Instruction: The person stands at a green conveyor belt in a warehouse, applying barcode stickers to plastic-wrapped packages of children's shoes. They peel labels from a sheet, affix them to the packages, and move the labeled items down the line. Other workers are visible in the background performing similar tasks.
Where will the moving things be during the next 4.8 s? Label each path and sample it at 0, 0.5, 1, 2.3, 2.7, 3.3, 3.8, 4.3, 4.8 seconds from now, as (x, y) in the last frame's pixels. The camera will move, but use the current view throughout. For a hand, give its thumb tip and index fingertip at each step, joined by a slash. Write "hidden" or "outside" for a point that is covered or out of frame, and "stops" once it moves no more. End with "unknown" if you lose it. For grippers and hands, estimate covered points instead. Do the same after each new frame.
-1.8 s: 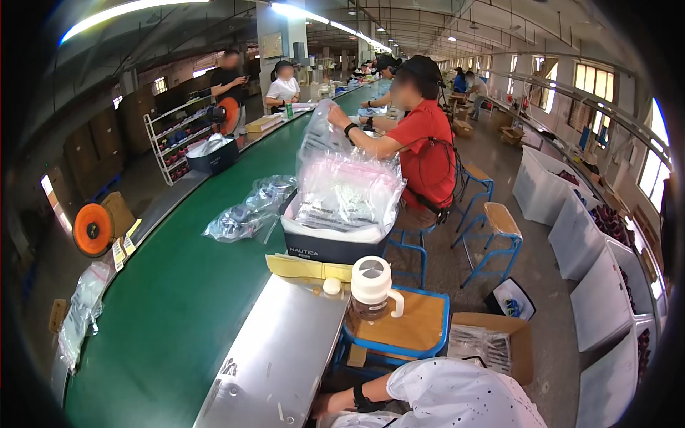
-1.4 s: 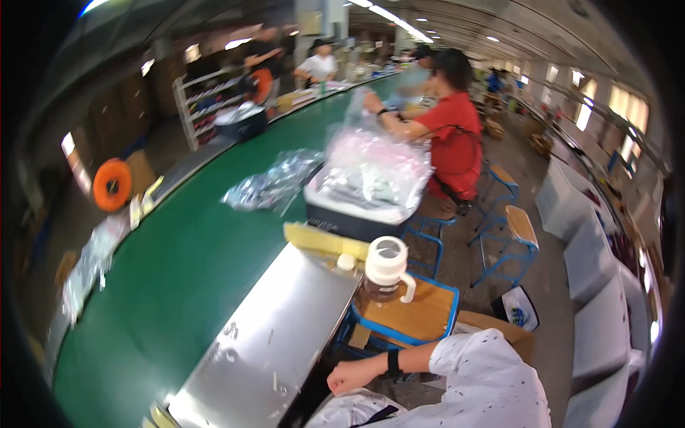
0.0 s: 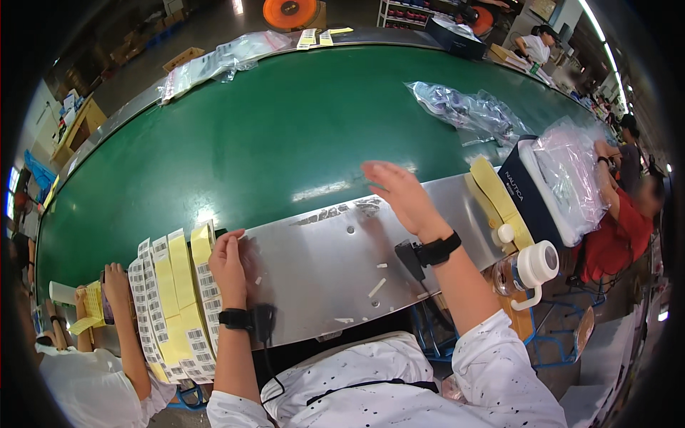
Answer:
left hand: (239, 237)/(247, 232) (367, 284)/(372, 281) (387, 281)/(388, 282) (248, 225)/(259, 227) (249, 226)/(259, 229) (248, 232)/(256, 234) (243, 231)/(252, 235) (254, 221)/(261, 228) (387, 135)/(378, 152)
right hand: (381, 169)/(369, 169) (336, 176)/(325, 178) (356, 180)/(347, 178) (356, 196)/(350, 196) (356, 197)/(350, 196) (350, 204)/(346, 206) (345, 206)/(342, 206) (345, 197)/(341, 198) (377, 176)/(371, 179)

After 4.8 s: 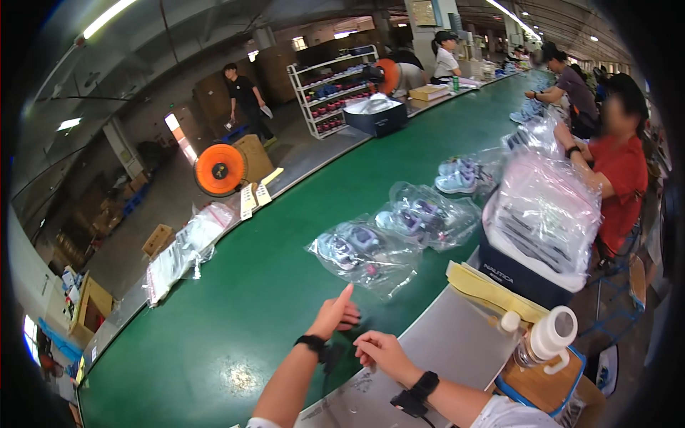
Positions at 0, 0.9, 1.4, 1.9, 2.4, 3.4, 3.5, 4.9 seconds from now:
barcode sticker strip with yellow backing: outside outside outside outside outside outside outside (308, 410)
left hand: (352, 293)/(354, 308) (297, 409)/(296, 412) outside outside outside outside outside (297, 380)/(298, 373)
right hand: (359, 344)/(354, 347) (361, 341)/(359, 344) (364, 335)/(363, 337) outside outside (275, 380)/(268, 379) (277, 386)/(270, 384) (316, 374)/(311, 370)

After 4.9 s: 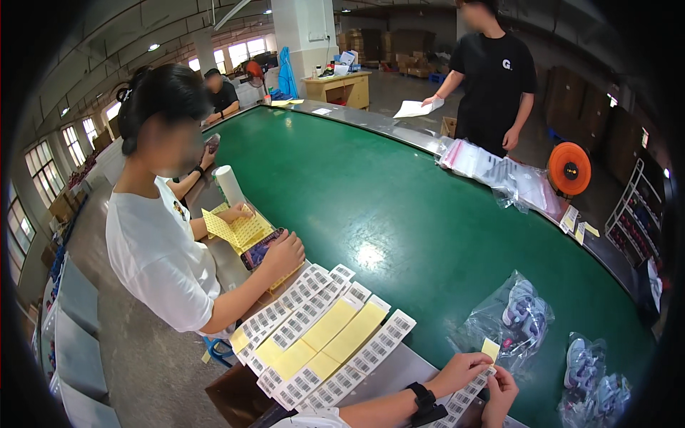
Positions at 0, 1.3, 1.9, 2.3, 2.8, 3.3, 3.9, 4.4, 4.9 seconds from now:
barcode sticker strip with yellow backing: (468, 391) (449, 412) (458, 417) (469, 415) (467, 408) (468, 408) (467, 408) (463, 410) (463, 416)
bagged pair of blue children's shoes: (516, 319) (516, 319) (516, 319) (516, 319) (511, 308) (489, 286) stops
bagged pair of blue children's shoes: (581, 372) (581, 372) (581, 372) (581, 372) (581, 372) (581, 372) (581, 372) (561, 355) (538, 351)
small white barcode label: hidden hidden (492, 387) (567, 319) (564, 304) (546, 305) (526, 305) stops
left hand: (488, 366)/(491, 362) (459, 383)/(459, 379) (457, 394)/(465, 373) (462, 383)/(471, 368) (458, 379)/(466, 364) (458, 376)/(466, 363) (458, 377)/(466, 362) (462, 377)/(466, 361) (464, 380)/(468, 359)
right hand: (491, 376)/(493, 370) (470, 393)/(474, 386) (479, 391)/(483, 390) (541, 334)/(547, 327) (530, 318)/(549, 311) (538, 309)/(538, 311) (518, 307)/(524, 310) (533, 325)/(530, 324) (544, 346)/(557, 336)

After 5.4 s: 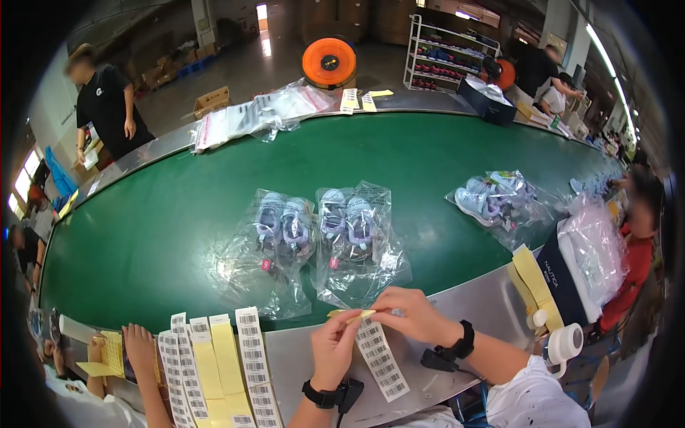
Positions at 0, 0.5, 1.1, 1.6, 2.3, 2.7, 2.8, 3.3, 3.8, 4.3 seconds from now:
barcode sticker strip with yellow backing: (378, 355) (376, 357) (391, 349) (391, 351) (393, 351) (392, 346) (392, 344) (390, 355) (407, 359) (397, 335)
bagged pair of blue children's shoes: (500, 203) (500, 203) (500, 203) (500, 203) (500, 203) (474, 208) (470, 210) (406, 234) stops
small white barcode label: hidden (361, 325) (381, 176) (359, 180) (356, 192) (355, 188) (355, 188) hidden hidden hidden
small white barcode label: hidden hidden hidden hidden hidden hidden hidden hidden (398, 331) (433, 202)
left hand: (356, 321)/(358, 312) (372, 325)/(368, 305) (376, 320)/(367, 301) (377, 326)/(370, 309) (381, 325)/(373, 308) (377, 322)/(362, 301) (377, 318)/(361, 297) (376, 323)/(377, 314) (395, 331)/(392, 317) (369, 313)/(365, 300)
right hand: (376, 318)/(372, 310) (387, 319)/(385, 315) (384, 179)/(386, 181) (361, 181)/(358, 186) (358, 195)/(364, 186) (462, 193)/(465, 184) (462, 196)/(468, 190) (402, 301)/(401, 293) (412, 328)/(415, 324) (432, 208)/(436, 198)

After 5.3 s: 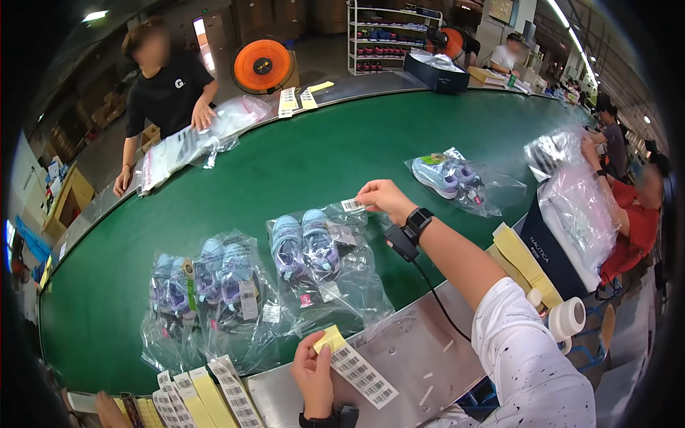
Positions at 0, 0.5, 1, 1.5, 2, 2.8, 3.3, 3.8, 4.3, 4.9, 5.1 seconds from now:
barcode sticker strip with yellow backing: (358, 369) (361, 368) (364, 361) (336, 348) (325, 343) (346, 384) (352, 399) (354, 403) (355, 397) stops
bagged blue shoes with green tag: (455, 179) (455, 179) (443, 176) (411, 215) (315, 275) stops
small white barcode label: (352, 204) (352, 209) (243, 250) stops
small white barcode label: hidden hidden hidden hidden hidden hidden hidden hidden hidden (274, 326) (320, 205)
left hand: (328, 348)/(322, 334) (332, 347)/(328, 332) (342, 340)/(328, 322) (322, 329)/(324, 319) (305, 333)/(307, 324) (345, 380)/(347, 366) (335, 377)/(334, 367) (342, 373)/(341, 368) (346, 374)/(336, 350) (343, 372)/(338, 353) (345, 374)/(340, 355)
right hand: (359, 196)/(361, 196) (354, 205)/(356, 204) (442, 186)/(436, 174) (403, 199)/(398, 191) (340, 337)/(340, 335) (361, 374)/(358, 368) (347, 371)/(348, 366) (354, 375)/(353, 367) (350, 373)/(351, 366) (406, 224)/(406, 227) (359, 194)/(363, 192)

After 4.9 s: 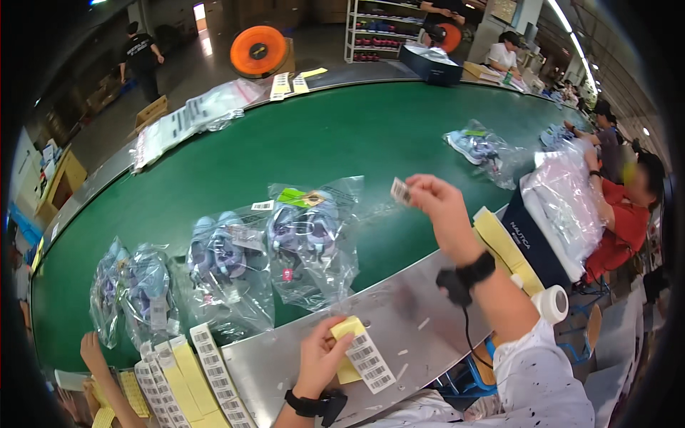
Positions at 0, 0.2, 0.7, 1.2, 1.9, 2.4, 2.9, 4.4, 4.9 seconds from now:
barcode sticker strip with yellow backing: (364, 355) (366, 358) (369, 357) (377, 346) (321, 363) (325, 342) (315, 361) (350, 346) (349, 345)
bagged blue shoes with green tag: (308, 238) (308, 238) (308, 238) (298, 244) (200, 230) stops
bagged blue shoes with green tag: (478, 150) (478, 150) (478, 150) (478, 150) (478, 150) (456, 151) (348, 193) (280, 247) (280, 247)
small white barcode label: (400, 192) (358, 166) (341, 187) (231, 178) stops
small white barcode label: hidden hidden hidden hidden hidden hidden hidden (326, 171) (301, 184)
left hand: (350, 337)/(344, 320) (352, 338)/(346, 321) (360, 339)/(355, 322) (377, 336)/(374, 331) (296, 324)/(306, 325) (308, 332)/(318, 332) (293, 334)/(296, 328) (344, 330)/(342, 315) (342, 332)/(340, 317)
right hand: (409, 196)/(408, 198) (363, 171)/(366, 170) (344, 184)/(348, 184) (365, 203)/(369, 192) (341, 190)/(341, 188) (459, 181)/(463, 181) (318, 240)/(313, 230) (333, 168)/(335, 169) (303, 182)/(305, 186)

